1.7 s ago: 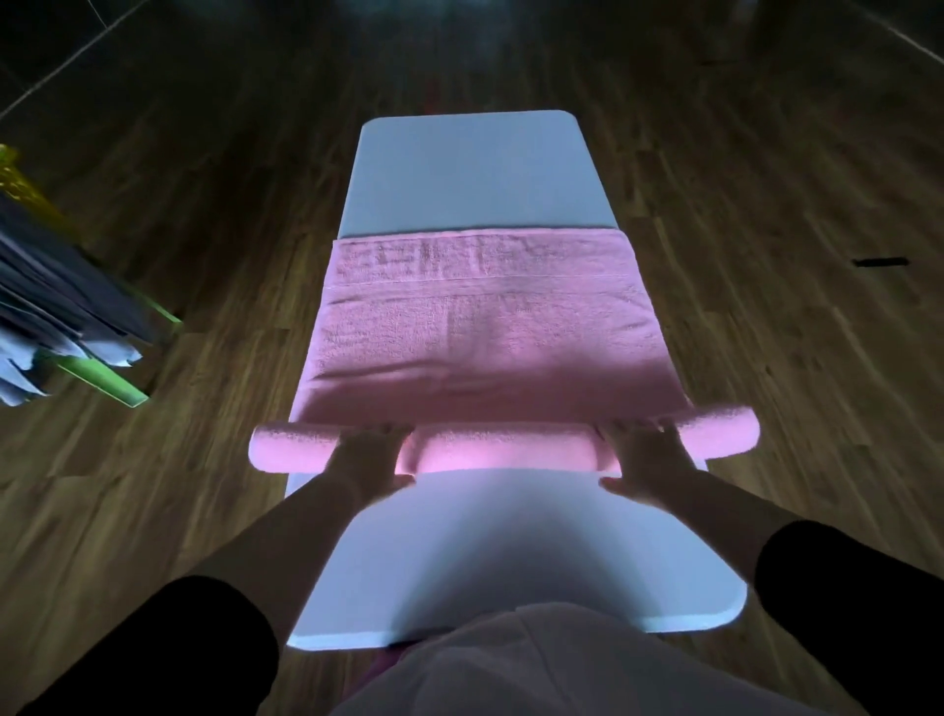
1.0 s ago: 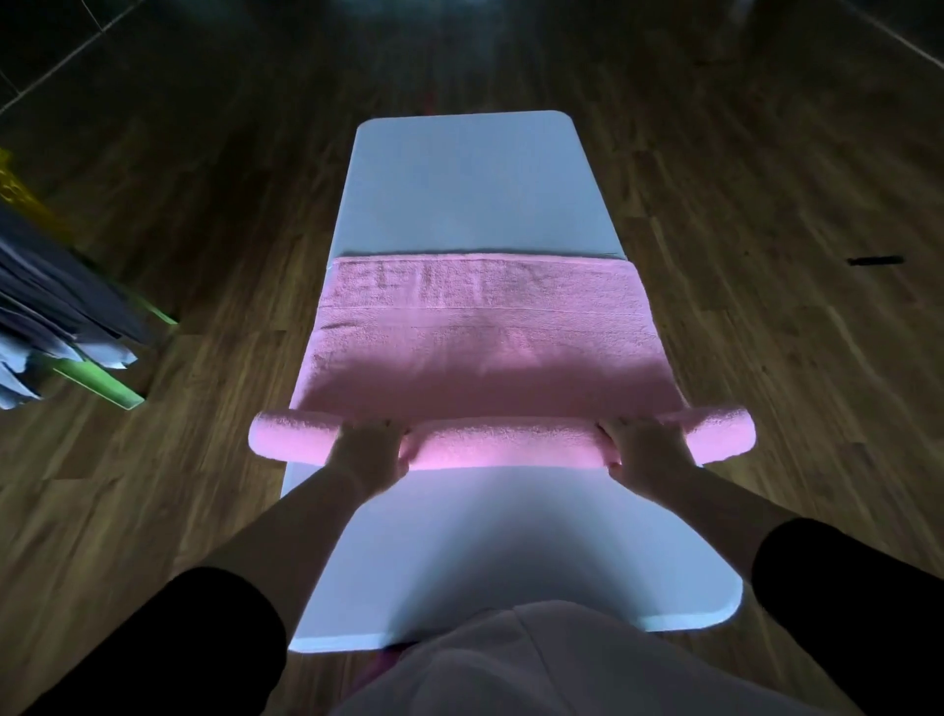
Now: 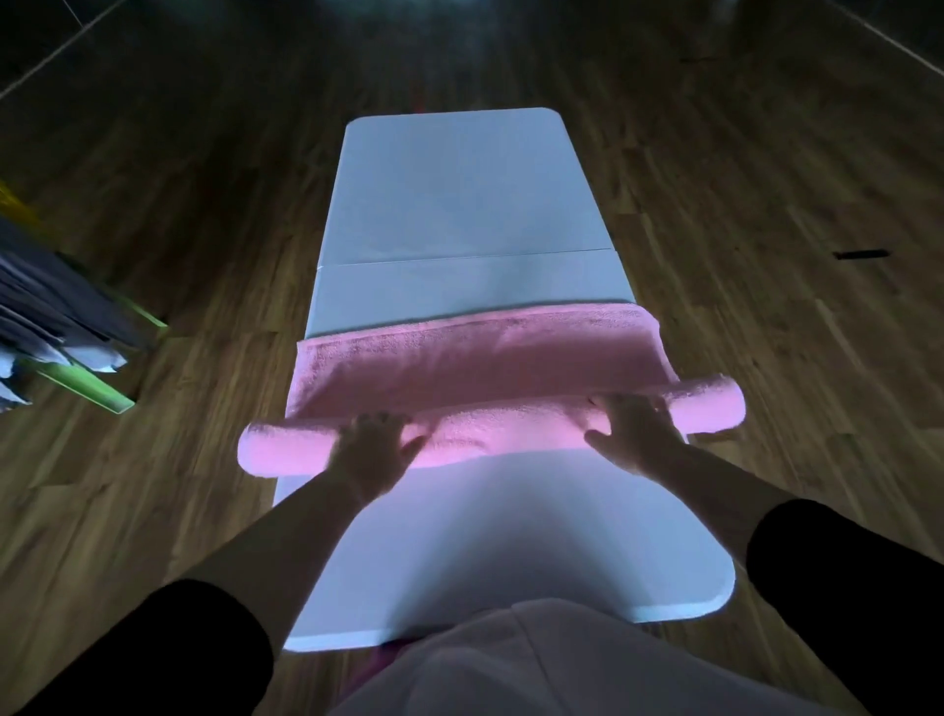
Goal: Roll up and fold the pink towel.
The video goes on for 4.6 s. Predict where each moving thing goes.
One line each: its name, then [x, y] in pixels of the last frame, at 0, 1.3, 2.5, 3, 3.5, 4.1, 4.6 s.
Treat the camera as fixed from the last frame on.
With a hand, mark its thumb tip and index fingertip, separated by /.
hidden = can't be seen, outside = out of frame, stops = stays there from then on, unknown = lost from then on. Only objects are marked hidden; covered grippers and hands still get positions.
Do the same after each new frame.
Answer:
pink towel: [491, 404] [500, 416] [484, 379] [488, 419] [498, 554] [509, 532] [466, 522]
left hand: [426, 436]/[407, 416] [404, 455]/[399, 397] [383, 382]/[385, 355] [382, 440]/[392, 399] [418, 529]/[442, 491] [370, 516]/[385, 468] [377, 512]/[382, 454]
right hand: [589, 432]/[591, 397] [596, 455]/[596, 410] [568, 377]/[576, 344] [585, 429]/[574, 388] [586, 496]/[557, 458] [578, 433]/[591, 391] [499, 486]/[456, 455]

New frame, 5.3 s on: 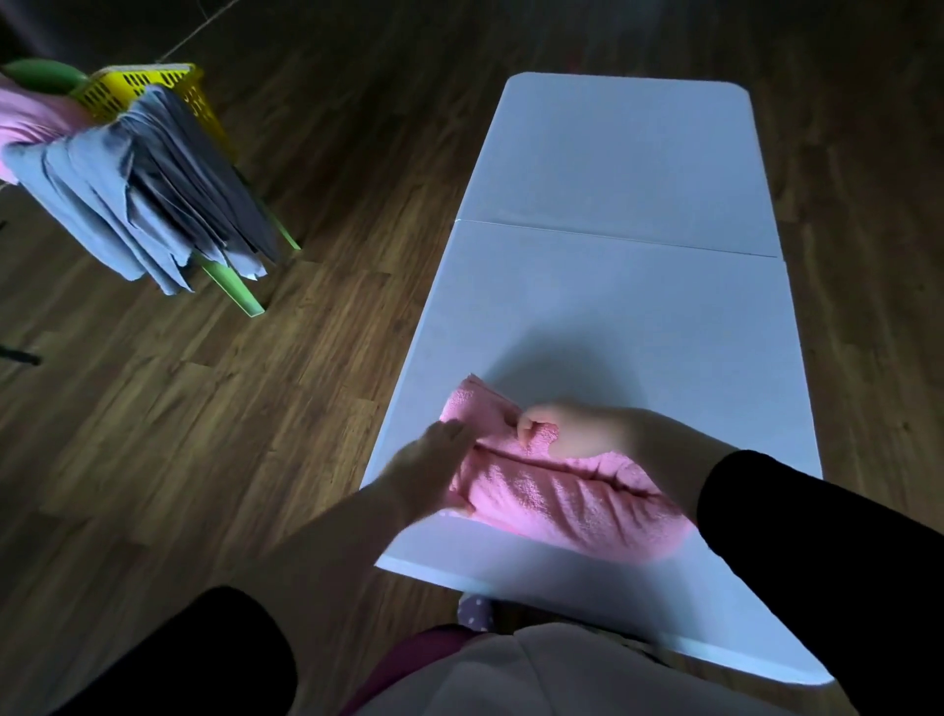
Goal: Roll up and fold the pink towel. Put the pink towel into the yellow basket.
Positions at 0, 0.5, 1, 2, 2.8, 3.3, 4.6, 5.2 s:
pink towel: [549, 487] [548, 474] [534, 485] [101, 458] outside outside [166, 124] [192, 159]
left hand: [475, 513]/[477, 430] [496, 507]/[480, 428] [465, 536]/[462, 466] [23, 519]/[1, 471] outside outside [127, 109]/[143, 102] [157, 154]/[167, 148]
right hand: [553, 451]/[522, 448] [599, 521]/[589, 417] [620, 521]/[582, 430] [166, 452]/[124, 398] [47, 227]/[6, 185] [30, 119]/[12, 75] [175, 117]/[184, 103] [205, 142]/[212, 138]

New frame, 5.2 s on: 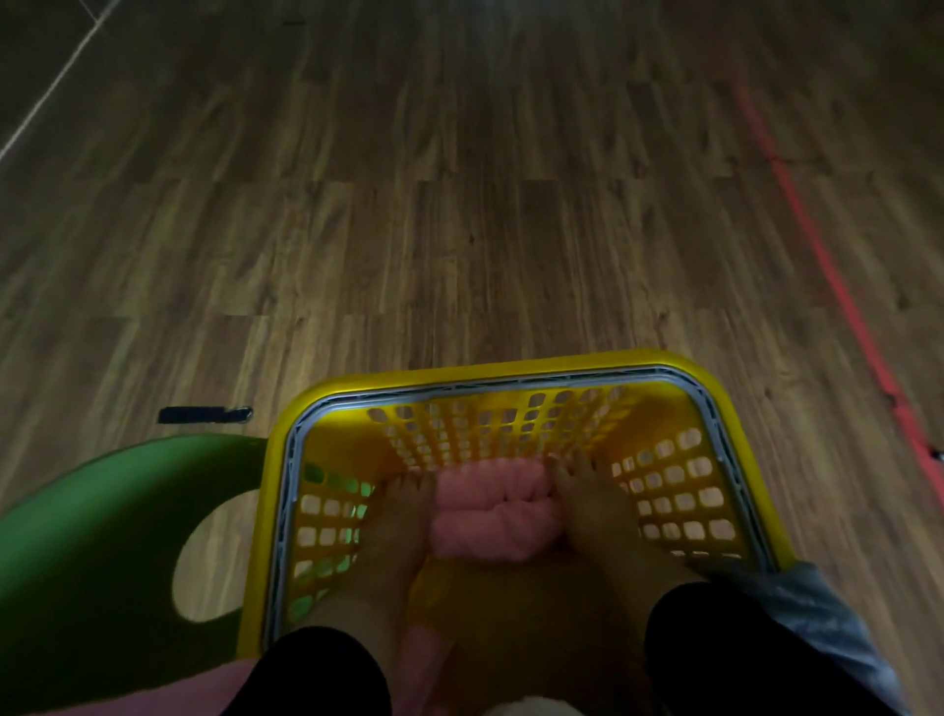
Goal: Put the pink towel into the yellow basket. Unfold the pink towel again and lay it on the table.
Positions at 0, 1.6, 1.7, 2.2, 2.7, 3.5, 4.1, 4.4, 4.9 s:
pink towel: [496, 508] [492, 585] [492, 585] [492, 585] hidden hidden hidden hidden hidden
pink towel: [192, 697] [192, 697] [242, 710] [276, 702] outside hidden hidden outside outside
left hand: [414, 533]/[426, 500] outside outside outside unknown
right hand: [570, 489]/[553, 452] outside outside outside unknown

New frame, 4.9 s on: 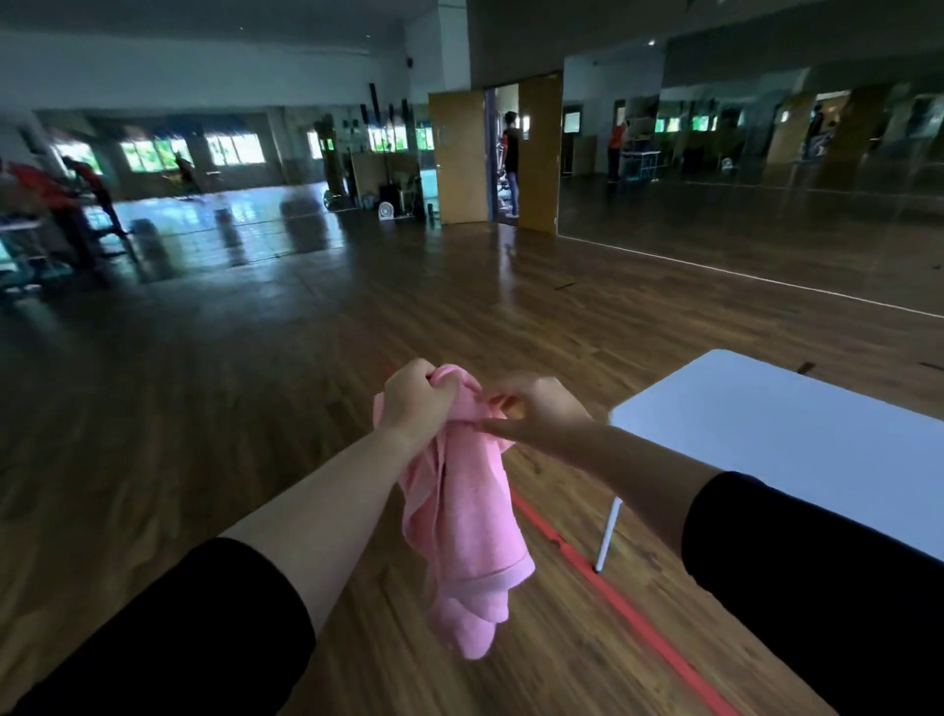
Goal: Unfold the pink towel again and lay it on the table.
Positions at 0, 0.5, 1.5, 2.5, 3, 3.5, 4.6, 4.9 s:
pink towel: [465, 502] [500, 371] [457, 267] [458, 225] [480, 220] [495, 204] [615, 216] [668, 234]
left hand: [450, 371]/[443, 386] [483, 255]/[471, 282] [454, 195]/[455, 198] [411, 160]/[405, 167] [430, 140]/[429, 146] [457, 135]/[457, 137] [606, 131]/[608, 132] [664, 149]/[667, 149]
right hand: [478, 432]/[477, 405] [492, 270]/[491, 274] [480, 203]/[479, 193] [511, 141]/[503, 138] [541, 148]/[531, 141] [563, 130]/[561, 132] [723, 125]/[723, 124] [784, 141]/[782, 142]

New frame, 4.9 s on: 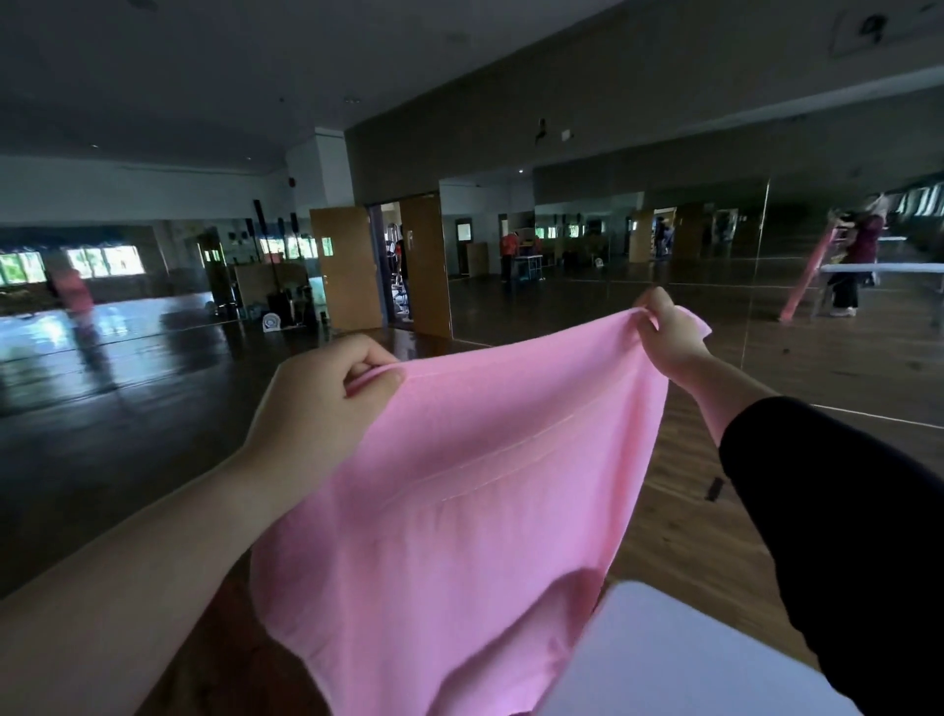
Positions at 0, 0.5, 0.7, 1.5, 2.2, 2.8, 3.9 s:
pink towel: [465, 524] [525, 555] [559, 548] [778, 633] outside outside outside
left hand: [399, 376]/[403, 379] [791, 490]/[800, 506] outside unknown
right hand: [644, 311]/[641, 312] [896, 323]/[875, 323] outside outside unknown

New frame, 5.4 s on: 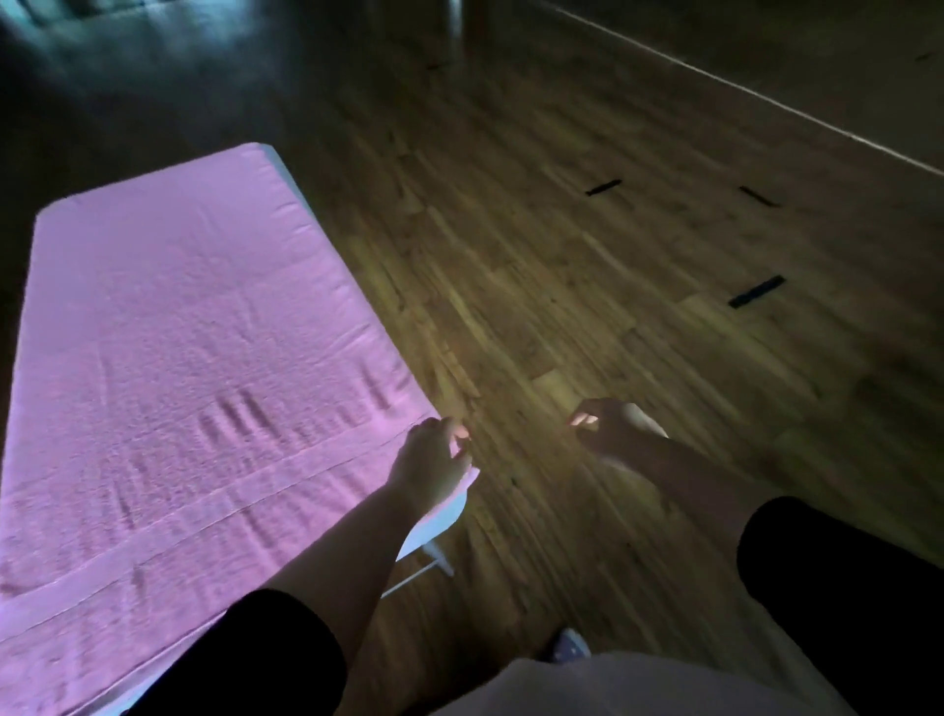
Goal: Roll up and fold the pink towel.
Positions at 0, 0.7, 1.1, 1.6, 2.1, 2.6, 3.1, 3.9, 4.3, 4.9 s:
pink towel: [192, 376] [192, 376] [192, 376] [192, 376] [192, 376] [215, 362] [219, 337] [217, 331] [217, 331] [221, 322]
left hand: [466, 453]/[464, 439] [513, 236]/[516, 234] [415, 170]/[416, 169] [307, 160]/[303, 161] [237, 192]/[217, 197] [257, 208]/[228, 221] [285, 201]/[257, 213] [298, 223]/[279, 240] [332, 281]/[309, 303] [371, 307]/[341, 327]
right hand: [578, 430]/[569, 429] [574, 211]/[566, 217] [467, 147]/[461, 155] [336, 133]/[337, 136] [239, 169]/[225, 172] [236, 177]/[209, 178] [262, 165]/[236, 168] [273, 178]/[257, 189] [307, 232]/[288, 247] [325, 233]/[295, 248]

